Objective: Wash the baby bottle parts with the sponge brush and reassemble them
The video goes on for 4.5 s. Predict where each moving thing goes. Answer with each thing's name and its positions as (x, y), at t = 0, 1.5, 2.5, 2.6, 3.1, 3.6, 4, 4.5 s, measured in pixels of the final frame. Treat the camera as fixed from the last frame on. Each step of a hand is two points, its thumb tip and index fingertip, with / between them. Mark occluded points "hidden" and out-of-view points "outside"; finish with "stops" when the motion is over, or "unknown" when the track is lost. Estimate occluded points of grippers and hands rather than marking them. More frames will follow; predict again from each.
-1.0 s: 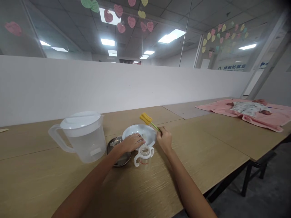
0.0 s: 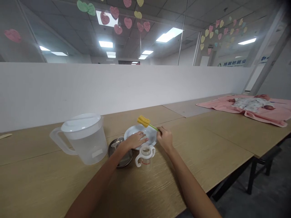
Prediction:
yellow sponge brush with green handle: (146, 123) (150, 128) (149, 126) (149, 126) (149, 127) (147, 131) (143, 132) (148, 128)
white bottle collar ring: (141, 143) (141, 143) hidden hidden (136, 136) (137, 123) (131, 123) (121, 133)
clear bottle cap: hidden (120, 145) (122, 154) stops
left hand: (148, 139)/(147, 137) (123, 136)/(122, 137) (145, 144)/(140, 149) (145, 145)/(140, 148) (140, 137)/(141, 135) (138, 127)/(137, 127) (134, 126)/(135, 127) (121, 136)/(126, 135)

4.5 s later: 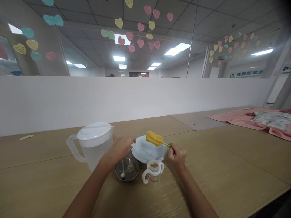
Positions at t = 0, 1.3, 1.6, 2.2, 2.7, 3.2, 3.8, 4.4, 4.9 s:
yellow sponge brush with green handle: (157, 140) (154, 142) (153, 142) (155, 140) (166, 129) (148, 138) (148, 144) (168, 143) hidden
clear baby bottle with white handles: (154, 172) (154, 172) (154, 172) (154, 172) (156, 160) (133, 135) (135, 137) (131, 136) (160, 166)
white bottle collar ring: (132, 144) (130, 159) (130, 165) hidden hidden (130, 169) stops
left hand: (130, 146)/(135, 145) (130, 162)/(132, 156) (131, 165)/(132, 162) (147, 158)/(144, 164) (163, 174)/(161, 153) (138, 140)/(139, 130) (140, 142)/(146, 141) (134, 141)/(144, 137) (165, 179)/(168, 149)
right hand: (173, 149)/(167, 148) (172, 150)/(167, 149) (171, 150)/(166, 149) (171, 149)/(167, 149) (175, 145)/(170, 142) (168, 149)/(164, 146) (160, 149)/(160, 151) (175, 150)/(176, 151) (166, 156)/(169, 158)

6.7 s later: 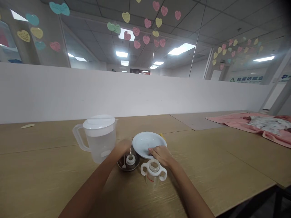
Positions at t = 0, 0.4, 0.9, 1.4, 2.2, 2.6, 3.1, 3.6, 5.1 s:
clear bottle nipple with weighted straw: (124, 160) (132, 145) (147, 129) (149, 132) (150, 135) (152, 135) (153, 136) (154, 138) (156, 137)
thin wire straw brush: (148, 150) (156, 138) (169, 134) (166, 135) (162, 135) (159, 134) (160, 135) (159, 137) hidden
left hand: (130, 152)/(131, 152) (129, 137)/(131, 140) (147, 133)/(149, 133) (148, 133)/(152, 134) (150, 136)/(152, 136) (151, 136)/(153, 136) (152, 137)/(153, 136) (153, 139)/(156, 138) (154, 139)/(159, 139)
right hand: (149, 149)/(150, 155) (158, 140)/(153, 143) (175, 134)/(172, 134) (184, 135)/(183, 136) (172, 132)/(169, 135) (167, 134)/(164, 135) (167, 135)/(163, 136) (165, 136)/(161, 137) (163, 135)/(162, 144)

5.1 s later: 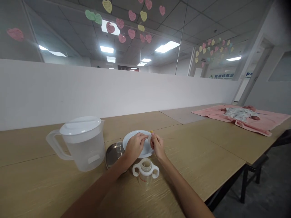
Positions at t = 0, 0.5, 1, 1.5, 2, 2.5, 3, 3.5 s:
left hand: (144, 138)/(150, 138) (143, 138)/(147, 137) (144, 138)/(150, 137) (140, 136)/(144, 135) (142, 138)/(147, 137) (142, 138)/(147, 138) (139, 136)/(144, 134) (143, 141)/(151, 138)
right hand: (153, 134)/(152, 143) (166, 132)/(155, 139) (159, 134)/(155, 147) (158, 133)/(159, 144) (150, 137)/(151, 147) (156, 136)/(154, 146) (163, 133)/(159, 143) (156, 136)/(155, 143)

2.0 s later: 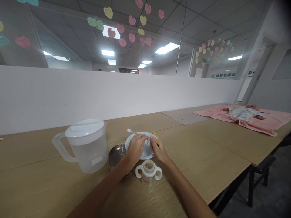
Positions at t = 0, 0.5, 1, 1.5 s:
right hand: (152, 138)/(154, 148) (158, 137)/(157, 147) (165, 134)/(162, 144) (158, 137)/(157, 145)

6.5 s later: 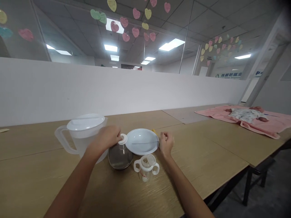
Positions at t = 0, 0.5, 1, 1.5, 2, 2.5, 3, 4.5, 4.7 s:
white bottle collar ring: (122, 139) (148, 137) (153, 136) (168, 130) (156, 154) (150, 156) (151, 153) stops
clear bottle nipple with weighted straw: (148, 161) (148, 161) (148, 161) (151, 161) (149, 161) (153, 151) (153, 149) (151, 148) (151, 148)
left hand: (121, 137)/(118, 140) (144, 139)/(144, 139) (144, 141)/(147, 144) (156, 153)/(156, 149) (150, 160)/(143, 162) (150, 173)/(156, 157) (152, 167)/(156, 141) (153, 166)/(157, 141) (152, 165)/(158, 145)
right hand: (162, 133)/(162, 134) (147, 141)/(149, 131) (151, 141)/(150, 134) (162, 132)/(169, 126) (156, 155)/(159, 147) (148, 160)/(150, 150) (153, 157)/(152, 147) (157, 153)/(151, 147) (157, 152)/(152, 147)

